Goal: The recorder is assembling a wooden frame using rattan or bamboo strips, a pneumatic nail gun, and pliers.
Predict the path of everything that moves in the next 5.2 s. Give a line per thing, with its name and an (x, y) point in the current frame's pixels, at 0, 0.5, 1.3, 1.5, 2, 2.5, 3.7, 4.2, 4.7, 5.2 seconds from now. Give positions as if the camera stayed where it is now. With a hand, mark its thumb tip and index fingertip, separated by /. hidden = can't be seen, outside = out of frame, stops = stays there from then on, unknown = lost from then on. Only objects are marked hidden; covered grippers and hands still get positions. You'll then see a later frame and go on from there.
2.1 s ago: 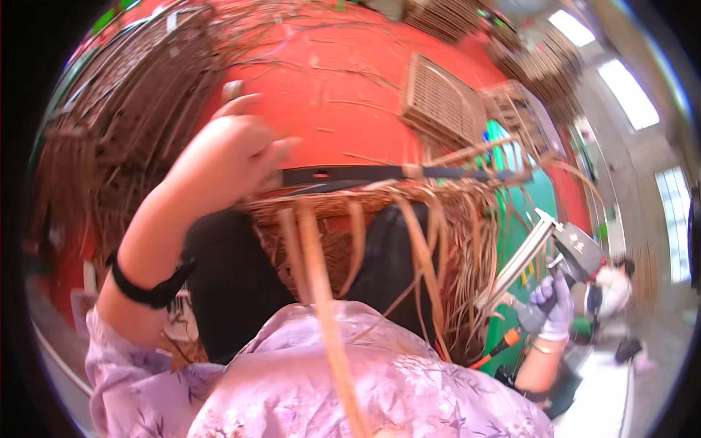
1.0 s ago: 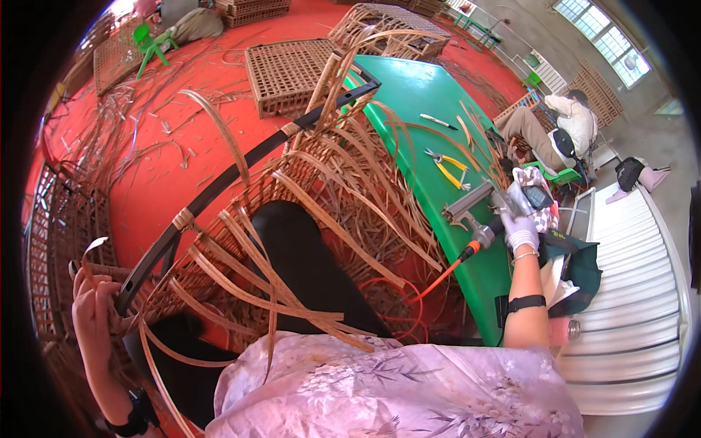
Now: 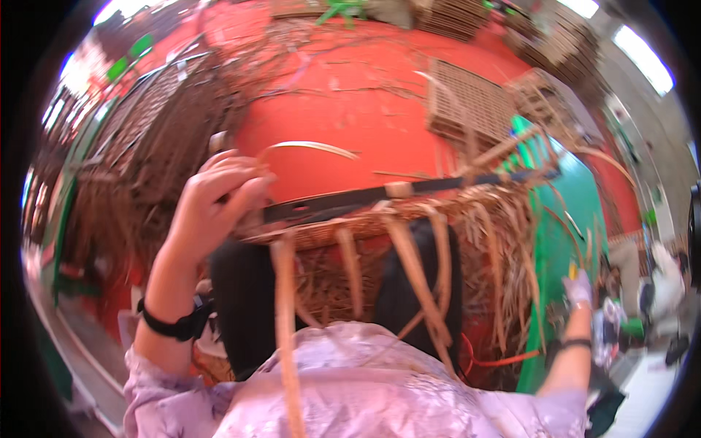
yellow-handled pliers: (573, 269) (418, 264) (294, 214) (298, 215) (418, 190) (573, 255) (560, 275) stops
black frame with woven rattan: (389, 219) (366, 216) (348, 222) (345, 223) (356, 222) (356, 222) (354, 211) (389, 217) (339, 235) (343, 235)
short rattan strip: (301, 145) (269, 163) (275, 148) (276, 145) (177, 192) hidden hidden hidden hidden hidden
long rattan strip: (293, 290) (293, 290) (293, 290) (293, 290) (293, 290) (293, 290) (294, 285) (291, 204) (222, 200) (210, 188)
left hand: (261, 187)/(265, 180) (250, 188)/(259, 180) (260, 194)/(266, 184) (261, 194)/(268, 185) (191, 224)/(202, 218) (253, 283)/(247, 283) (236, 215)/(238, 209) (250, 225)/(248, 224) (273, 231)/(262, 230) (268, 230)/(266, 230)
right hand: (565, 279)/(576, 273) (464, 260)/(464, 220) (355, 225)/(353, 178) (345, 223)/(345, 181) (442, 191)/(458, 154) (564, 253)/(581, 252) (306, 262)/(283, 243) (315, 188)/(312, 248) (266, 174)/(289, 227) (256, 155)/(279, 210)

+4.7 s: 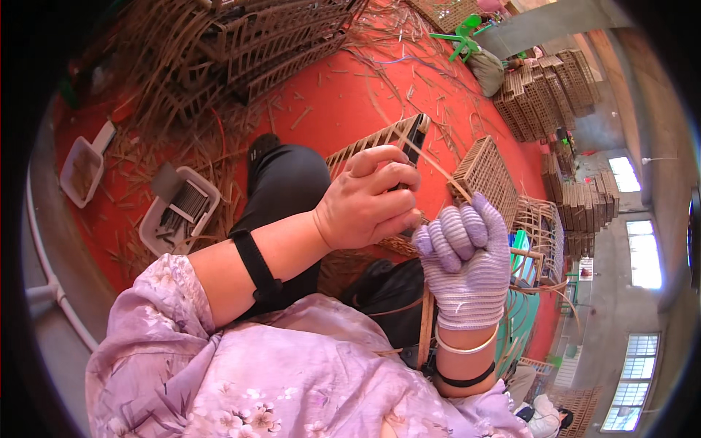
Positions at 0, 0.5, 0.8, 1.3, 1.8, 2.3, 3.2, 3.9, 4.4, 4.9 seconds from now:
black frame with woven rattan: (416, 241) (420, 243) (424, 243) (415, 230) (406, 228) (476, 234) (452, 257) (450, 258) (447, 260) (473, 268)
long rattan strip: (444, 175) (456, 164) (467, 139) (395, 184) (378, 175) (393, 185) (423, 207) (427, 212) (421, 206) (388, 293)
left hand: (411, 213)/(403, 205) (409, 210)/(405, 207) (410, 202)/(403, 197) (408, 184)/(414, 178) (393, 186)/(406, 173) (396, 192)/(419, 179) (391, 222)/(398, 202) (391, 225)/(400, 207) (383, 224)/(416, 212) (390, 263)/(421, 256)
right hand: (480, 193)/(482, 243) (494, 181)/(498, 235) (499, 147)/(501, 197) (419, 116)/(412, 128) (380, 141)/(388, 124) (377, 134)/(384, 122) (408, 254)/(405, 222) (407, 233)/(389, 219) (407, 261)/(386, 267) (431, 292)/(415, 288)

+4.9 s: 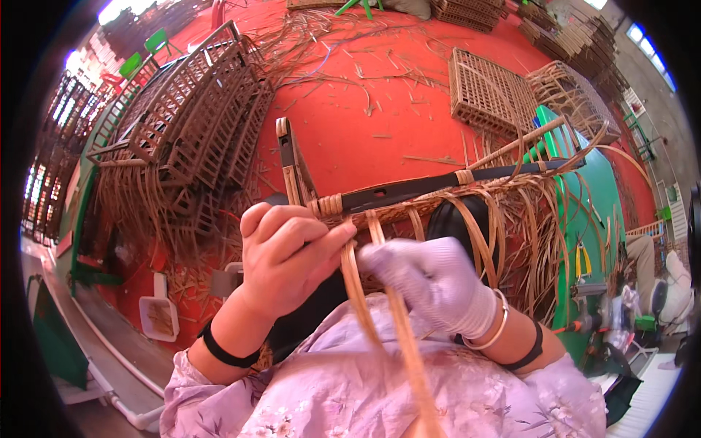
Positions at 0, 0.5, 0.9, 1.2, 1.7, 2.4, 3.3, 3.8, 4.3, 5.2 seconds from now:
black frame with woven rattan: (427, 201) (409, 197) (459, 189) (466, 192) (459, 188) (455, 190) (437, 203) (435, 202) (439, 204) (431, 196)
long rattan strip: (354, 279) (427, 320) (382, 175) (330, 159) (344, 172) (341, 183) (349, 198) (341, 181) (350, 178) (361, 197)
left hand: (336, 253)/(348, 232) (364, 285)/(371, 260) (337, 183)/(340, 168) (339, 185)/(337, 177) (322, 192)/(323, 174) (344, 217)/(348, 194) (346, 217)/(345, 197) (345, 216)/(346, 194) (338, 226)/(356, 191) (355, 171)/(318, 184)
right hand: (375, 261)/(366, 263) (366, 275)/(348, 248) (395, 169)/(407, 220) (391, 180)/(410, 233) (327, 84)/(337, 111) (327, 123)/(335, 114) (342, 218)/(344, 229) (359, 222)/(348, 238) (366, 228)/(350, 252) (363, 258)/(353, 272)

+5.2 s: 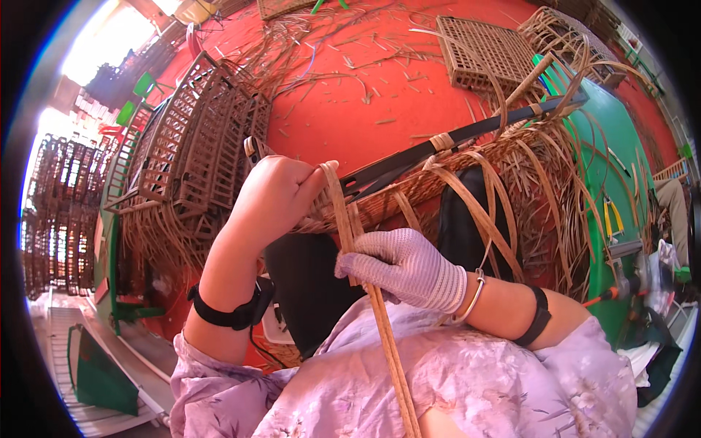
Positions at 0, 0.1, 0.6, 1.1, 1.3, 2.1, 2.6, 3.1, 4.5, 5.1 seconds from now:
black frame with woven rattan: (414, 177) (412, 176) (413, 177) (414, 175) (415, 175) (406, 174) (450, 159) (430, 165) (423, 168) (423, 171)
long rattan strip: (337, 197) (341, 196) (363, 128) (363, 126) (362, 128) (367, 133) (361, 189) (340, 164) (318, 181) (319, 190)
left hand: (330, 171)/(300, 192) (330, 168)/(299, 191) (339, 166)/(302, 187) (342, 160)/(300, 178) (341, 159)/(302, 176) (343, 156)/(313, 173) (350, 185)/(352, 185) (324, 154)/(321, 151) (318, 199)/(330, 158) (320, 196)/(332, 157)
right hand: (343, 260)/(342, 274) (348, 258)/(348, 272) (435, 243)/(422, 227) (449, 247)/(439, 240) (460, 240)/(448, 236) (390, 217)/(390, 197) (344, 205)/(335, 178) (347, 205)/(339, 181) (329, 191)/(324, 193) (337, 191)/(334, 212)

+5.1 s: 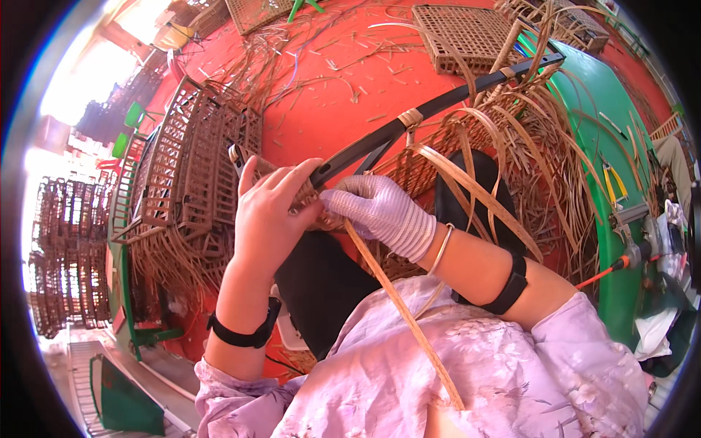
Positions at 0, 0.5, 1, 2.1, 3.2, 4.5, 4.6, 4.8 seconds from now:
gray pneumatic nail gun: (634, 223) (634, 223) (634, 223) (637, 238) (579, 43) (357, 179) stops
black frame with woven rattan: (411, 162) (411, 160) (382, 147) (398, 131) (365, 143) (391, 104) stops
long rattan strip: (310, 195) (288, 142) (273, 100) hidden (293, 86) stops
left hand: (313, 201)/(318, 161) (301, 193)/(311, 158) (286, 120)/(272, 150) (294, 120)/(275, 142) (297, 118)/(284, 145) (299, 115)/(291, 137) stops
right hand: (327, 194)/(328, 214) (318, 193)/(314, 202) (442, 175)/(433, 181) (650, 239)/(637, 233) (566, 111)/(567, 103) (399, 194)/(360, 157) stops

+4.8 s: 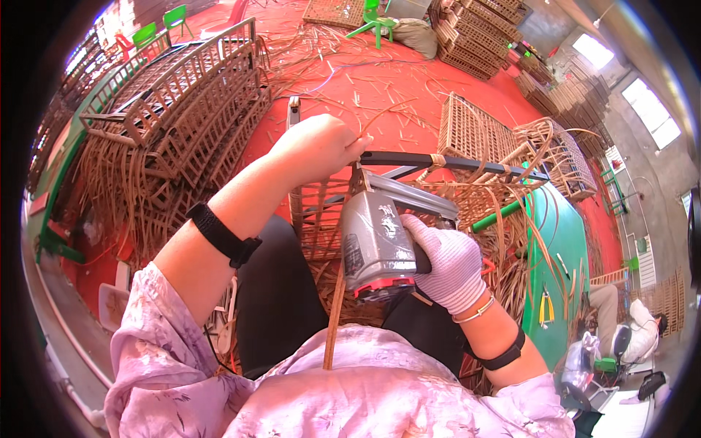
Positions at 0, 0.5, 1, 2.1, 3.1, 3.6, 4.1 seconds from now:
gray pneumatic nail gun: (392, 232) (399, 227) (561, 290) (547, 348) hidden hidden hidden
yellow-handled pliers: (545, 306) (545, 306) (545, 306) (545, 306) (564, 293) (474, 188) (411, 170)
black frame with woven rattan: (441, 188) (441, 187) (409, 203) (423, 206) (410, 206) (409, 206) (381, 204)
long rattan strip: (381, 113) (378, 108) hidden (314, 124) (382, 198) (393, 194) (403, 189)
left hand: (367, 144)/(338, 155) (366, 142)/(334, 152) (351, 139)/(314, 152) (316, 104)/(321, 132) (357, 133)/(352, 133) (350, 128)/(360, 118) (353, 132)/(363, 119)
right hand: (407, 258)/(405, 217) (415, 256)/(410, 213) (530, 319)/(537, 306) (563, 352)/(561, 364) (555, 302)/(566, 303) (488, 194)/(501, 175) (434, 182)/(444, 157)

